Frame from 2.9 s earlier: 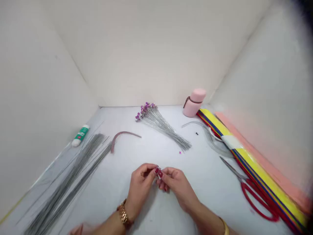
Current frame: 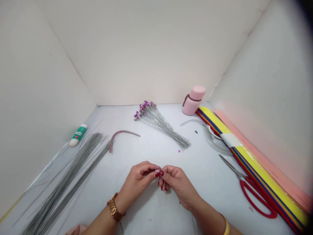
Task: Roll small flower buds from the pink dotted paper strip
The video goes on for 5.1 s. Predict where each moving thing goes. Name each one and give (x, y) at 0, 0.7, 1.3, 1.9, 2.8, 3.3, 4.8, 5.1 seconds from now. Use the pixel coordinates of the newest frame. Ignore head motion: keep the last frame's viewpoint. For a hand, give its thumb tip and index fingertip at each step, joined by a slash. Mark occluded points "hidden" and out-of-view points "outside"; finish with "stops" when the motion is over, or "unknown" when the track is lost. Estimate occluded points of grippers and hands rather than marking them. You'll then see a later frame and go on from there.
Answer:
small pink dotted paper bud: (157, 172) (157, 172) (157, 173) (159, 176) (157, 179) (155, 176) stops
left hand: (158, 173)/(160, 172) (156, 166)/(157, 182) (156, 168)/(159, 176) (158, 171)/(161, 177) (156, 175)/(162, 174) (156, 176)/(159, 175) (155, 178)/(158, 174) (155, 178)/(156, 172)
right hand: (160, 170)/(160, 179) (159, 170)/(159, 181) (159, 174)/(160, 179) (160, 173)/(159, 178) (160, 177)/(156, 184) (157, 180)/(156, 181) (159, 176)/(160, 182) (159, 176)/(159, 181)

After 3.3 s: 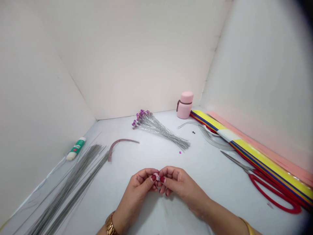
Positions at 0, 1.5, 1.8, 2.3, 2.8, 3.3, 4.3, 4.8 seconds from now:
small pink dotted paper bud: (157, 176) (158, 177) (157, 176) (155, 174) (157, 176) (159, 178) (163, 182) (160, 179)
left hand: (157, 176)/(161, 175) (158, 180)/(160, 175) (157, 179)/(158, 174) (156, 175)/(157, 173) (158, 178)/(159, 173) (160, 181)/(160, 173) (161, 186)/(168, 179) (159, 183)/(163, 176)
right hand: (159, 179)/(158, 181) (161, 175)/(162, 183) (161, 175)/(161, 181) (163, 170)/(159, 173) (160, 176)/(161, 178) (161, 177)/(162, 179) (165, 186)/(160, 170) (162, 180)/(163, 173)

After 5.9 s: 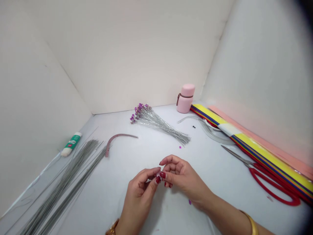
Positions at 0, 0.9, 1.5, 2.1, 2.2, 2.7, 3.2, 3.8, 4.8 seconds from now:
bundle of bare gray wires: (63, 185) (63, 185) (63, 185) (63, 185) (63, 185) (63, 185) (63, 185) (44, 209) (46, 202)
left hand: (159, 179)/(163, 172) (159, 177)/(164, 172) (157, 173)/(158, 169) (159, 177)/(162, 172) (161, 178)/(162, 172) (159, 174)/(160, 175) (147, 170)/(145, 155) (68, 189)/(65, 184) (157, 179)/(161, 171)
right hand: (161, 172)/(163, 166) (160, 172)/(161, 174) (160, 171)/(162, 177) (160, 175)/(162, 182) (161, 173)/(164, 181) (161, 175)/(160, 185) (157, 173)/(161, 182) (156, 175)/(160, 184) (158, 174)/(160, 183)

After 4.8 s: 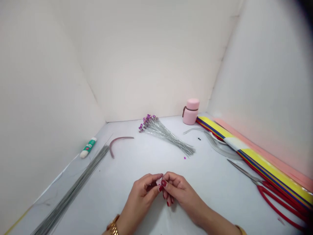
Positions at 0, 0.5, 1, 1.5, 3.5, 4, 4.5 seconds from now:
curved pink dotted paper strip: (116, 139) (116, 139) (128, 141) (138, 146) stops
left hand: (161, 184)/(165, 178) (144, 170)/(142, 155) (136, 164)/(139, 157) (162, 183)/(166, 181) (162, 185)/(163, 180) (161, 188)/(163, 180) (163, 185)/(159, 185)

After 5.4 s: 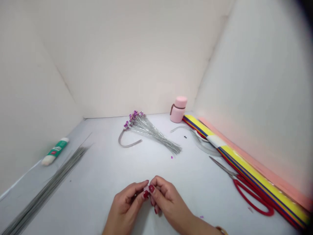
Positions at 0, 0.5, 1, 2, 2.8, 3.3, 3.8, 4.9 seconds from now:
small pink dotted paper bud: (147, 189) (148, 189) (149, 192) (150, 191) (148, 188) (148, 186) (147, 184) (141, 181)
red-handled scissors: (236, 179) (236, 179) (236, 179) (236, 179) (243, 183) (229, 184) (255, 173) (162, 185)
right hand: (150, 186)/(152, 196) (151, 186)/(153, 194) (154, 185)/(154, 195) (152, 185)/(154, 196) (238, 186)/(235, 181) (242, 196)/(230, 181) (242, 187)/(243, 165) (170, 197)/(157, 183)

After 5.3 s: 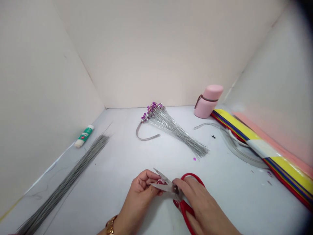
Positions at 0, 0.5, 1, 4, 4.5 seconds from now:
bundle of bare gray wires: (67, 183) (67, 183) (67, 183) (67, 183) (20, 219)
red-handled scissors: (179, 193) (180, 193) (181, 192) (242, 169) (242, 169)
left hand: (162, 182)/(160, 182) (163, 183)/(161, 184) (164, 182)/(160, 185) (175, 173)/(174, 174) (184, 189)/(183, 183)
right hand: (185, 203)/(172, 186) (184, 202)/(172, 186) (184, 202)/(173, 188) (166, 166)/(161, 171) outside

